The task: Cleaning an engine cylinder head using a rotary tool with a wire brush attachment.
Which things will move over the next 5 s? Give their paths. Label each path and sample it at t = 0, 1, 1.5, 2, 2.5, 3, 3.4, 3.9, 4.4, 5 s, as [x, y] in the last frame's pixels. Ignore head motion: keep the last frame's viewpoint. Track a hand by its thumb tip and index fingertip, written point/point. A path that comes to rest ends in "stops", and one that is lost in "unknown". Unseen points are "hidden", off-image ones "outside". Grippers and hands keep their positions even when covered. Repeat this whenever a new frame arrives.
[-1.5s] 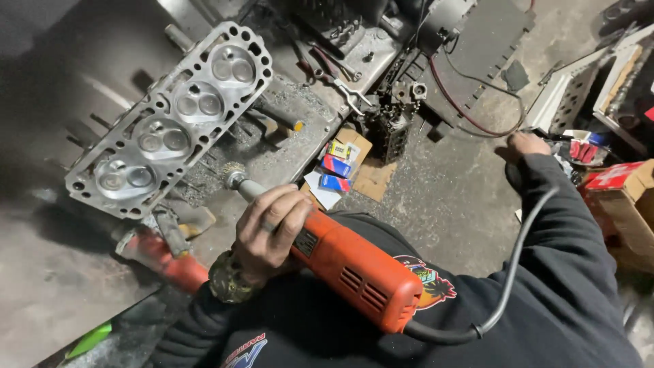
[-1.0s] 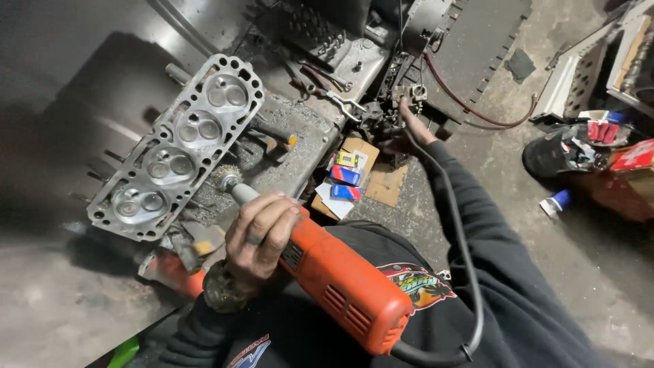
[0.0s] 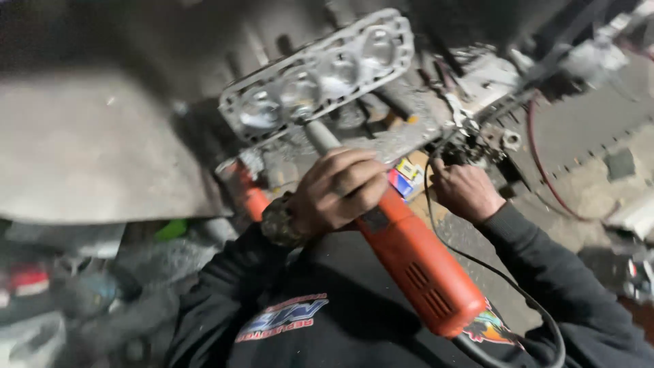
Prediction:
orange corded rotary tool with wire brush: [393, 233] [337, 119] [236, 157] [256, 208] [268, 203] [227, 172] [214, 165] [244, 192] [349, 219] [322, 207]
left hand: [378, 187]/[386, 177] [334, 194]/[266, 151] [318, 169]/[265, 137] [309, 176]/[276, 152] [341, 157]/[285, 115] [297, 151]/[257, 120] [287, 144]/[234, 107] [323, 156]/[281, 120] [383, 181]/[343, 149] [382, 180]/[346, 119]
right hand: [433, 181]/[435, 167] [291, 121]/[277, 106] [265, 135]/[264, 115] [272, 171]/[259, 140] [286, 145]/[282, 124] [281, 144]/[267, 105] [281, 153]/[263, 105] [292, 154]/[274, 119] [311, 152]/[314, 138] [333, 149]/[328, 121]

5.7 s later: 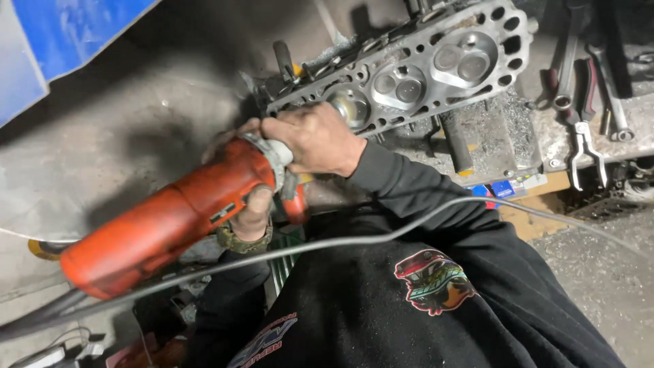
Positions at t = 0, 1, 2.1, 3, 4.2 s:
orange corded rotary tool with wire brush: [202, 199] [200, 196] [427, 228] [442, 220] [458, 216]
left hand: [271, 195]/[243, 135] [263, 190]/[237, 128] [384, 179]/[392, 166] [411, 192]/[416, 177] [412, 179]/[413, 168]
right hand: [282, 157]/[275, 135] [282, 155]/[275, 131] [337, 136]/[349, 136] [376, 168]/[372, 156] [431, 201]/[426, 187]

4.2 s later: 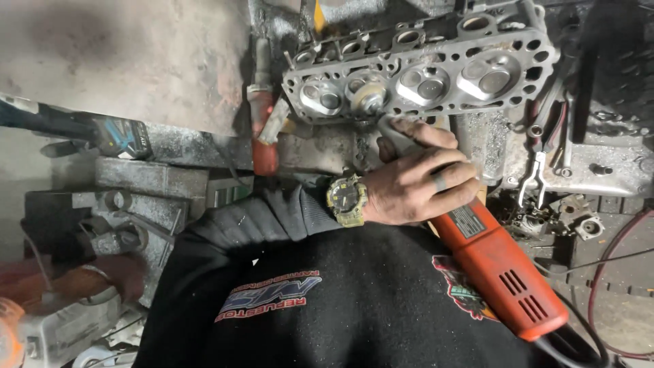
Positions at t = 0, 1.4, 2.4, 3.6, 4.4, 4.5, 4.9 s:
orange corded rotary tool with wire brush: [468, 227] [424, 226] [474, 245] [629, 257] [587, 251] [561, 249] [480, 216]
left hand: [463, 189]/[477, 182] [428, 196]/[434, 181] [507, 189]/[501, 185] [608, 224]/[645, 172] [592, 209]/[608, 203] [580, 199]/[592, 206] [507, 178]/[530, 179]
right hand: [423, 200]/[423, 186] [429, 217]/[431, 200] [444, 220]/[444, 201] [441, 217]/[441, 196] [455, 214]/[448, 192] [459, 215]/[451, 194] [452, 213]/[444, 192]

